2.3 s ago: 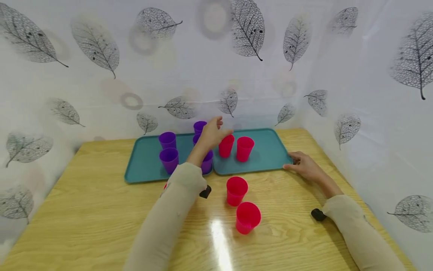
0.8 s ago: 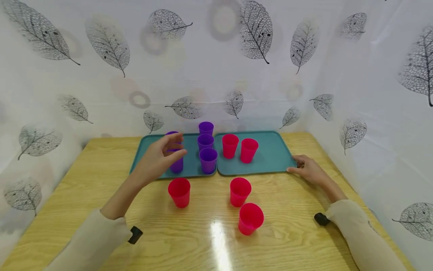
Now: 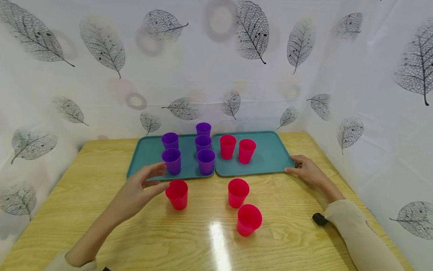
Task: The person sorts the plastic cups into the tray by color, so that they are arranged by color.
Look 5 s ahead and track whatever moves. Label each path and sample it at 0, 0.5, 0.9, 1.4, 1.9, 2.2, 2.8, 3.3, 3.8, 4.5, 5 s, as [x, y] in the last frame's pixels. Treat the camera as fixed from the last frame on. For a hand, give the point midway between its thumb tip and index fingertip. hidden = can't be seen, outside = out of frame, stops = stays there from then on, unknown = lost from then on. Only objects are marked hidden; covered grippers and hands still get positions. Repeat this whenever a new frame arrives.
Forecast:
red plastic cup: [177, 194] [177, 194] [177, 194] [177, 194] [178, 194] [179, 193] [192, 191] [210, 181] [225, 166] [236, 158] [237, 160]
left hand: [166, 174] [167, 187] [171, 192] [174, 192] [176, 190] [178, 190] [192, 187] [211, 177] [226, 164] [237, 152] [237, 154]

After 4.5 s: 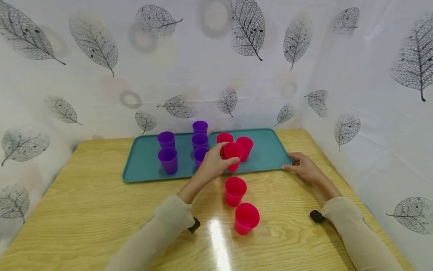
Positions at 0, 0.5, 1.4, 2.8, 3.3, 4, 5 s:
left hand: [234, 151] [234, 152] [231, 153] [226, 169] [225, 181] [230, 187] [240, 185]

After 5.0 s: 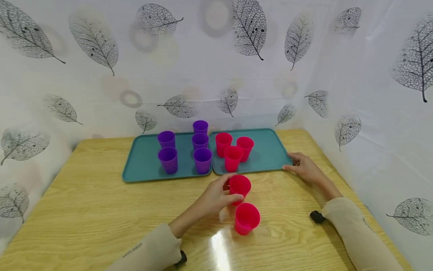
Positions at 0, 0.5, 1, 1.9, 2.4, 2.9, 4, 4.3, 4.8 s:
red plastic cup: [239, 189] [249, 178] [258, 167] [271, 154] [269, 156] stops
left hand: [240, 185] [250, 174] [260, 161] [272, 148] [269, 151] [268, 152] [263, 166] [255, 173] [243, 189]

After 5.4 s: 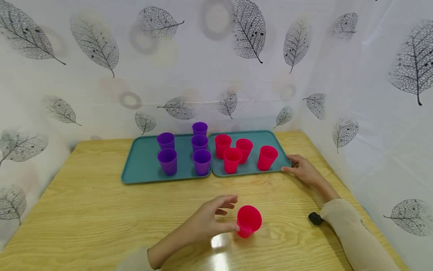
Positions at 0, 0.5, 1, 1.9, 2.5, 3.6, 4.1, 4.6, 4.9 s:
red plastic cup: [248, 221] [248, 221] [249, 221] [251, 216] [251, 198] [255, 170] [258, 164] [255, 162] [256, 160]
left hand: [239, 212] [244, 219] [250, 222] [252, 215] [252, 196] [256, 166] [258, 160] [256, 158] [255, 156]

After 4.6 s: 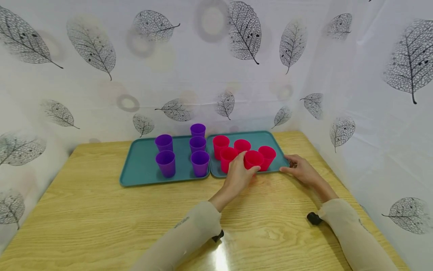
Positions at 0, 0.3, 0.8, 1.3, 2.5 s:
left hand: [253, 158] [253, 156] [252, 154] [250, 155] [246, 165]

